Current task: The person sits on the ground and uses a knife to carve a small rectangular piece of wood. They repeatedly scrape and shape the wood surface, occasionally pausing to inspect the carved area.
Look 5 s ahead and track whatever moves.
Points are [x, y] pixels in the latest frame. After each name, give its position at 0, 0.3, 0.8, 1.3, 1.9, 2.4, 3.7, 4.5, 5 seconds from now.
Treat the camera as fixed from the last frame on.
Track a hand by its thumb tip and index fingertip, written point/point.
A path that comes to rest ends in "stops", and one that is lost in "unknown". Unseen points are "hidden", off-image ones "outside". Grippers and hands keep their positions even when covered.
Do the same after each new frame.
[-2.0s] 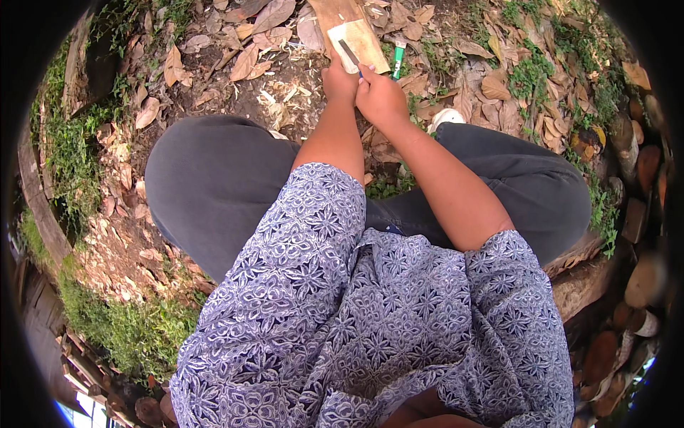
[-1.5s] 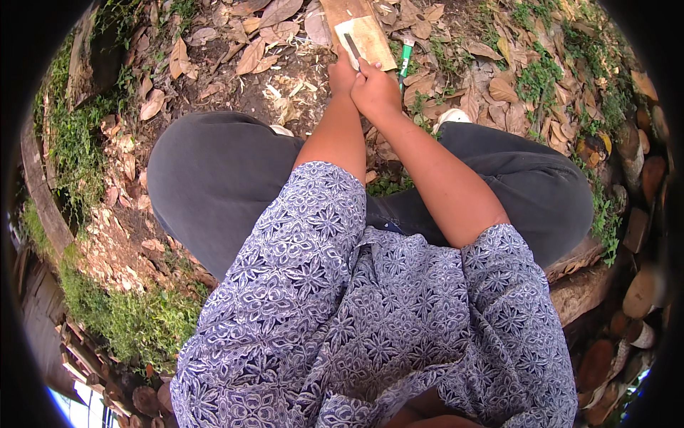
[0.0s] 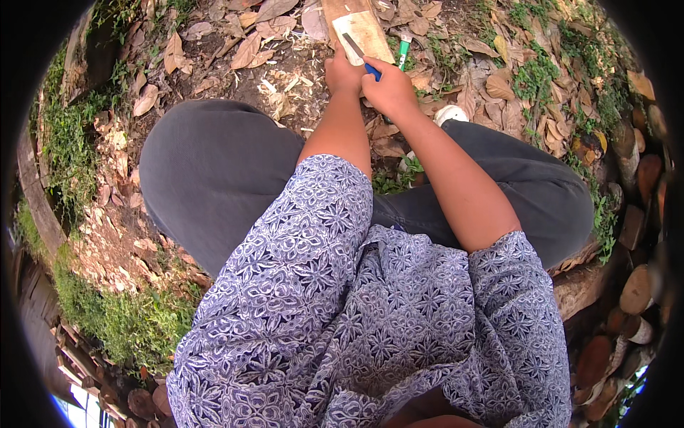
blue-handled knife: [362, 58] [359, 57] [359, 32] [360, 55] [366, 16] [361, 53] [363, 51] [372, 37] [378, 49]
left hand: [371, 66]/[337, 42] [367, 65]/[337, 43] [375, 64]/[340, 47] [370, 63]/[339, 43] [378, 67]/[342, 46] [370, 66]/[340, 42] [373, 64]/[338, 43] [364, 48]/[335, 36] [333, 19]/[327, 24]
right hand: [369, 76]/[366, 59] [361, 73]/[363, 56] [360, 47]/[361, 33] [367, 72]/[364, 55] [365, 29]/[369, 13] [366, 70]/[365, 54] [370, 67]/[366, 51] [374, 51]/[377, 34] [379, 61]/[383, 48]

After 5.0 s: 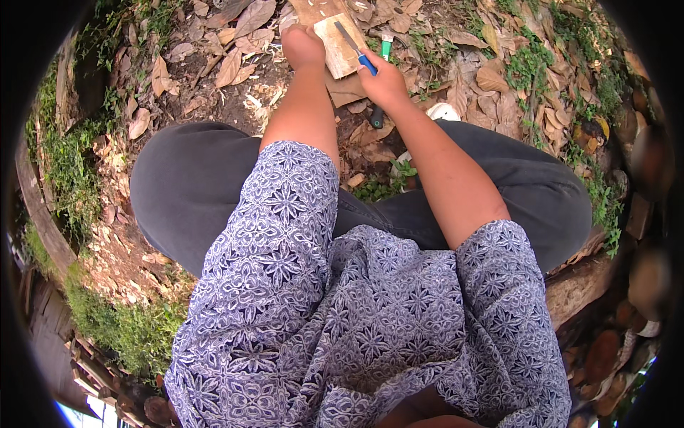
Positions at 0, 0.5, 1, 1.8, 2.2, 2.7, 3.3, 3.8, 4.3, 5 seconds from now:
small rectangular pale wood block: [341, 45] [337, 39] [338, 38] [336, 31] stops
blue-handled knife: [358, 52] [348, 55] [349, 52] [338, 48] [330, 34] [346, 50] [351, 49] [348, 47] [341, 44] [345, 42]
left hand: [311, 26]/[306, 32] [336, 55]/[301, 47] [355, 62]/[309, 43] [308, 39]/[309, 58] [344, 51]/[306, 48] [350, 61]/[304, 42] [353, 60]/[306, 41] [354, 57]/[306, 40] [344, 56]/[304, 45] [350, 53]/[303, 39]
right hand: [360, 66]/[364, 51] [356, 68]/[350, 52] [357, 68]/[352, 51] [341, 61]/[337, 45] [326, 51]/[336, 35] [353, 59]/[348, 49] [356, 59]/[355, 49] [356, 57]/[352, 48] [339, 56]/[344, 47] [347, 54]/[348, 44]

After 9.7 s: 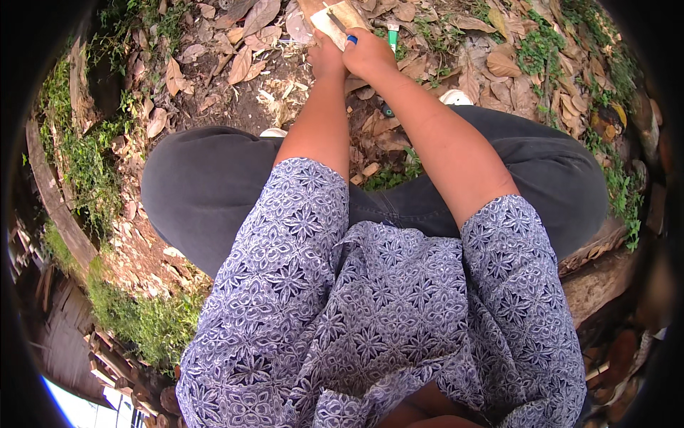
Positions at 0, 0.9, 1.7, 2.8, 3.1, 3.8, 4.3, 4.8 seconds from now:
blue-handled knife: [345, 33] [347, 29] [347, 38] [348, 29] [350, 27] [351, 17] [344, 27] [345, 21]
right hand: [350, 45]/[349, 33] [352, 40]/[352, 29] [351, 48]/[350, 37] [356, 40]/[352, 28] [357, 39]/[353, 28] [355, 28]/[354, 17] [350, 39]/[349, 28] [349, 32]/[347, 22]

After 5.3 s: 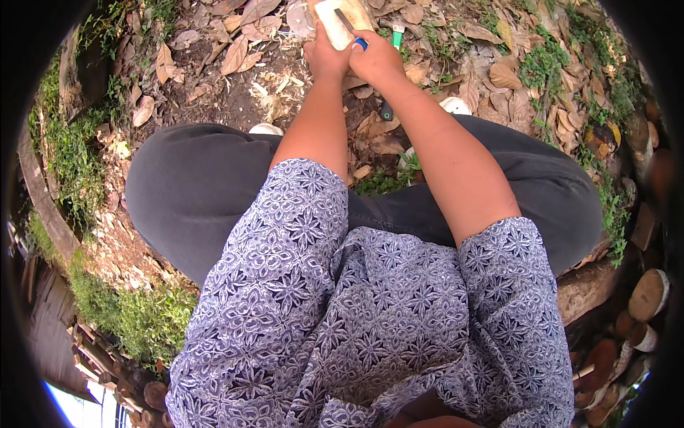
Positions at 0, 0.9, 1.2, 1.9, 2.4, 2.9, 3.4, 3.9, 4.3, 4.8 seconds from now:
blue-handled knife: [353, 33] [360, 34] [357, 33] [352, 31] [347, 26] [348, 30] outside [358, 38] [349, 27] [344, 28]
left hand: [359, 45]/[318, 24] [363, 42]/[320, 21] [362, 42]/[319, 24] [351, 39]/[316, 22] [346, 33]/[313, 23] [350, 36]/[315, 17] [354, 37]/[317, 19] [337, 21]/[301, 14] [349, 33]/[317, 36] [347, 37]/[314, 38]
right hand: [356, 43]/[357, 29] [364, 46]/[363, 34] [360, 48]/[360, 36] [353, 44]/[356, 33] [349, 37]/[352, 26] [349, 42]/[357, 41] outside [357, 50]/[362, 43] [351, 39]/[356, 31] [345, 34]/[353, 28]

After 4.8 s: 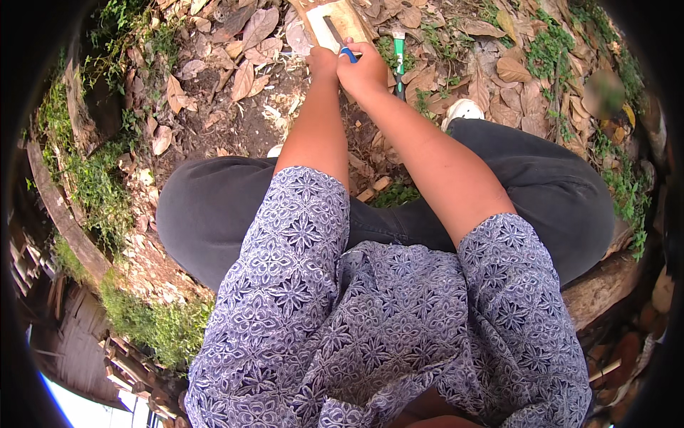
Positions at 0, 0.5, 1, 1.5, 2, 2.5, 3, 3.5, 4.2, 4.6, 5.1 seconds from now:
small rectangular pale wood block: [337, 27] [335, 24] [326, 30] [342, 44] outside hidden hidden hidden outside [405, 11] outside
blue-handled knife: [342, 44] [355, 9] hidden outside outside hidden hidden hidden hidden hidden outside
left hand: [349, 49]/[318, 53] [352, 43]/[306, 33] [315, 14]/[311, 10] [320, 33]/[315, 31] outside unknown
right hand: [344, 51]/[352, 43] [352, 13]/[362, 11] unknown

